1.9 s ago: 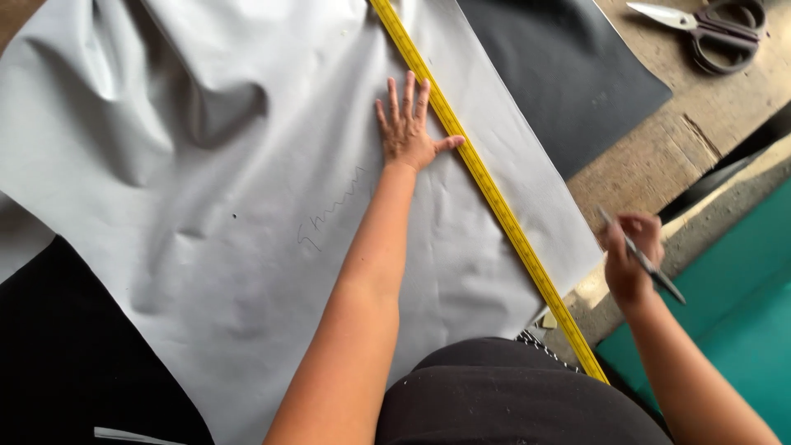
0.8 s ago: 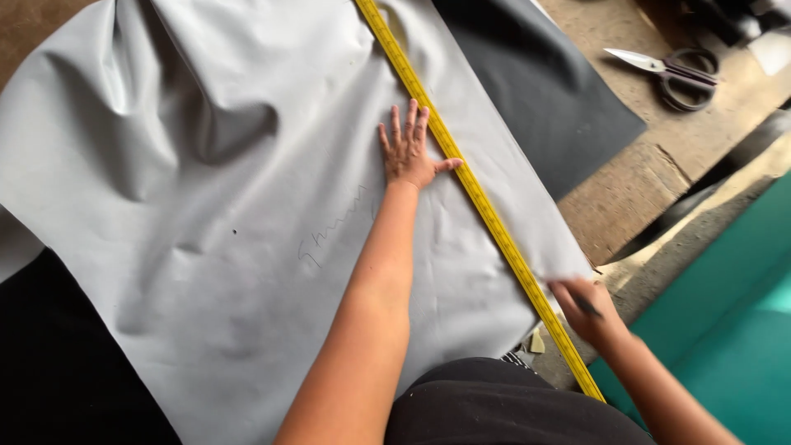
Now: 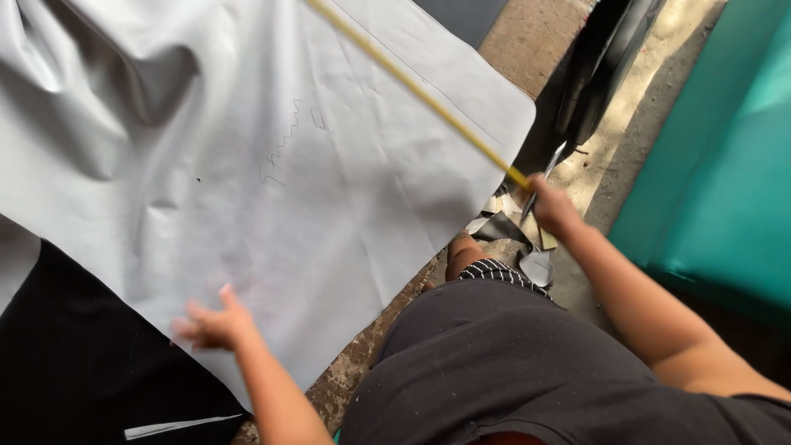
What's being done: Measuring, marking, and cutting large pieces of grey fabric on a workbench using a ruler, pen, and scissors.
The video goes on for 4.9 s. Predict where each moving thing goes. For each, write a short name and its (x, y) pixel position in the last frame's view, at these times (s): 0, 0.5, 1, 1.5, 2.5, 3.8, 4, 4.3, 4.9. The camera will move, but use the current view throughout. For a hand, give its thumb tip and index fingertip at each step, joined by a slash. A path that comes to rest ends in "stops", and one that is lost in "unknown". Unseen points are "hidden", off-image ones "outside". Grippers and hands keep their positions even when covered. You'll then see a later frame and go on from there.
long yellow ruler: (426, 99) (532, 108) (546, 78) outside (404, 106) (394, 113) (394, 113) (374, 145) (259, 52)
pen with black cap: (541, 183) (550, 111) (576, 106) (646, 54) (449, 57) hidden hidden (451, 97) outside
large light grey fabric sheet: (247, 136) (245, 146) (260, 143) (319, 145) (283, 129) (254, 93) (208, 88) (253, 110) (253, 110)
left hand: (229, 286)/(196, 299) (213, 320)/(187, 334) (228, 327)/(204, 348) (327, 385)/(326, 379) (93, 286)/(111, 292) outside outside (215, 293)/(196, 306) (187, 217)/(155, 264)
right hand: (523, 191)/(526, 190) (512, 123)/(533, 113) (538, 126)/(556, 116) (610, 82)/(626, 69) (443, 93)/(433, 73) unknown

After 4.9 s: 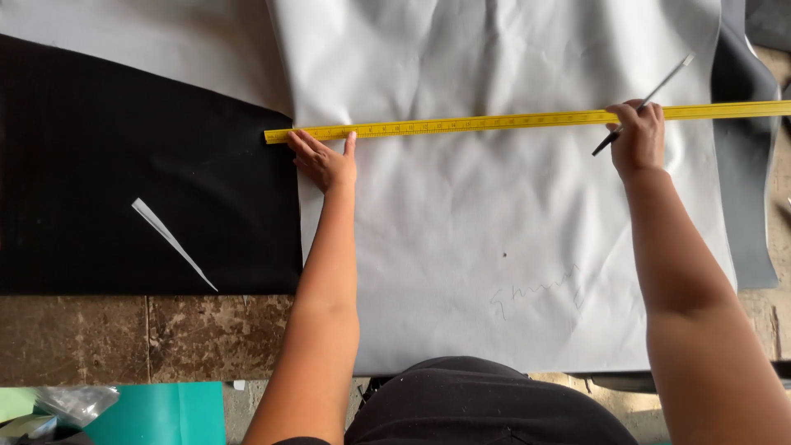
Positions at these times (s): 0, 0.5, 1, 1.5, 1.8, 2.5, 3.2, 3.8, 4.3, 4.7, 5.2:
long yellow ruler: (544, 119) (552, 122) (549, 118) (528, 109) (545, 114) (533, 175) (744, 288) outside outside stops
pen with black cap: (643, 105) (639, 149) (638, 142) (373, 110) (440, 125) (595, 163) (733, 384) (786, 271) (669, 202) stops
scissors with dark handles: outside outside outside outside outside outside outside outside outside outside (635, 263)
large light grey fabric sheet: (482, 136) (482, 136) (482, 136) (482, 136) (482, 136) (482, 136) (365, 127) (393, 135) (406, 150) (414, 180) (400, 188)
left hand: (352, 132)/(296, 132) (359, 138)/(306, 129) (359, 133)/(304, 126) (366, 132)/(311, 122) (360, 135)/(306, 125) (332, 242)/(287, 235) (162, 164)/(118, 153) (554, 248)/(560, 213) (563, 224)/(561, 223) (578, 258)/(587, 243) (590, 264)/(592, 262)
right hand: (613, 122)/(608, 109) (617, 139)/(625, 122) (611, 136)/(623, 118) (356, 91)/(354, 95) (442, 114)/(443, 117) (587, 181)/(596, 169) (700, 357)/(716, 370) outside outside outside (638, 281)/(628, 265)

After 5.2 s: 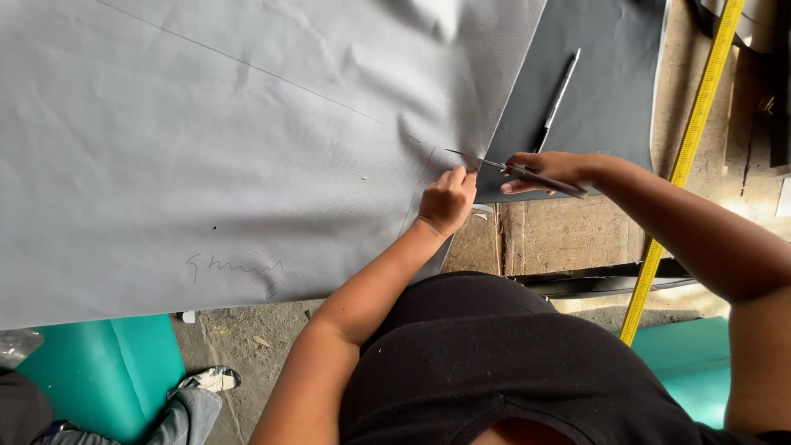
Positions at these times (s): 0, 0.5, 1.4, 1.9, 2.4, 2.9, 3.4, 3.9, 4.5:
scissors with dark handles: (519, 173) (516, 186) (444, 175) (403, 161) (357, 141) (302, 116) (279, 99) (243, 94) (177, 63)
large light grey fabric sheet: (247, 99) (246, 106) (256, 114) (243, 111) (250, 107) (260, 96) (280, 78) (270, 67) (270, 67)
left hand: (470, 177)/(472, 174) (471, 182)/(468, 190) (472, 223)/(476, 217) (464, 235)/(465, 237) (460, 257)/(460, 257) (468, 278)/(466, 279) (350, 144)/(351, 130) (350, 202)/(361, 176) (351, 203)/(365, 179)
right hand: (499, 190)/(505, 175) (498, 203)/(504, 196) (419, 192)/(434, 183) (371, 176)/(392, 169) (326, 158)/(346, 151) (264, 133)/(297, 125) (231, 116)/(271, 112) (193, 107)/(228, 103) (128, 80)/(168, 79)

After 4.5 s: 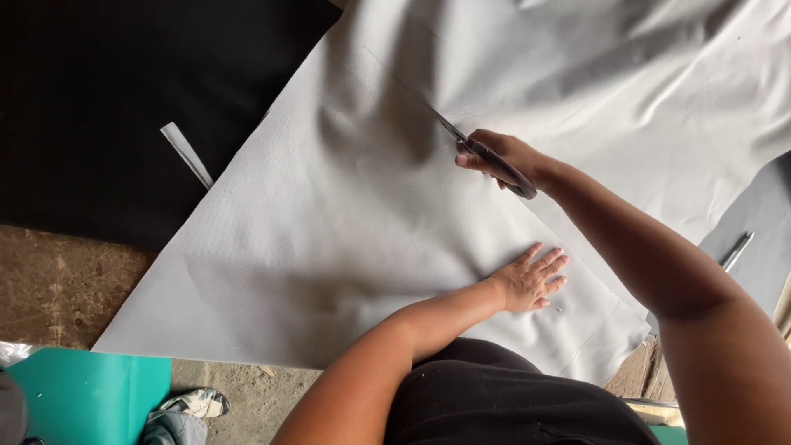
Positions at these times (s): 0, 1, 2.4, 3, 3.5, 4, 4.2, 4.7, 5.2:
scissors with dark handles: (476, 147) (409, 58) (633, 282) (653, 316) (640, 367) (627, 415) (619, 417) (624, 413) (613, 413)
light grey fabric panel with handwriting: hidden hidden (397, 240) (429, 251) (560, 165) (514, 163) (514, 163) (675, 194) (565, 159)
left hand: (546, 301)/(562, 281) (550, 295)/(566, 276) (444, 166)/(451, 123) (435, 161)/(442, 131) unknown
right hand: (458, 160)/(465, 159) (381, 65)/(398, 76) (611, 284)/(634, 263) (645, 319)/(656, 298) outside (617, 405)/(609, 398) (611, 412)/(603, 408) (616, 406)/(605, 401) (606, 406)/(596, 398)

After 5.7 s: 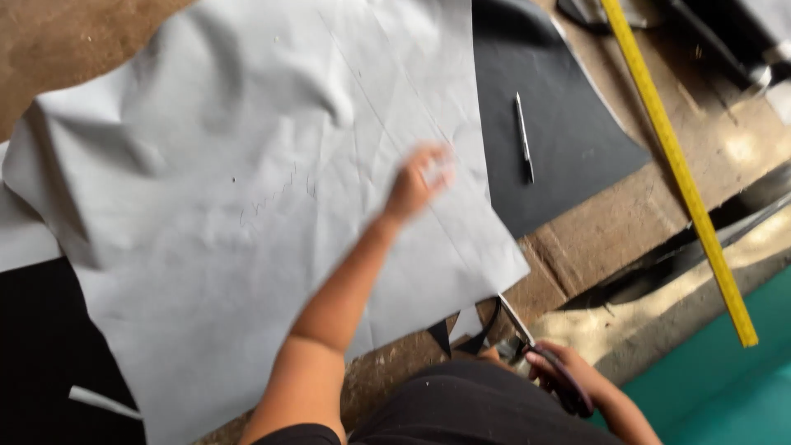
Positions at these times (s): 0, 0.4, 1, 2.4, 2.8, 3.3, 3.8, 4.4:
scissors with dark handles: (544, 355) (515, 341) (548, 393) (505, 333) (492, 308) (477, 280) (463, 261) (447, 243)
light grey fabric panel with handwriting: (266, 216) (284, 234) (280, 249) (284, 279) (275, 284) (268, 292) (263, 304) (260, 298)
left hand: (444, 168)/(443, 148) (472, 305)/(475, 292) (481, 310)/(480, 313) (490, 373)/(488, 371) (488, 384)/(484, 381) (483, 399)/(487, 402) (469, 430)/(479, 439) (451, 390)/(450, 334)
right hand: (527, 354)/(529, 364) (498, 341)/(501, 353) (518, 389)/(535, 382) (483, 321)/(493, 333) (467, 297)/(481, 309) (446, 270)/(465, 278) (428, 253)/(451, 258) (411, 232)/(433, 239)

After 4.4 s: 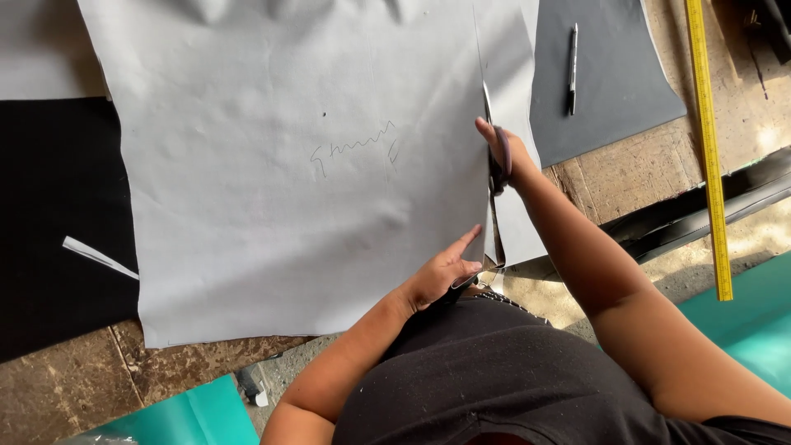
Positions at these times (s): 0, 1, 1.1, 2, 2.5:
scissors with dark handles: (496, 138) (494, 86) (494, 87) (486, 38) (484, 12)
left hand: (480, 268)/(482, 225) (471, 281)/(481, 241) (470, 282)/(481, 242) (460, 286)/(474, 247) (460, 291)/(471, 252)
right hand: (469, 115)/(477, 140) (465, 62)/(480, 87) (466, 60)/(480, 85) (462, 10)/(479, 37) outside/(475, 20)

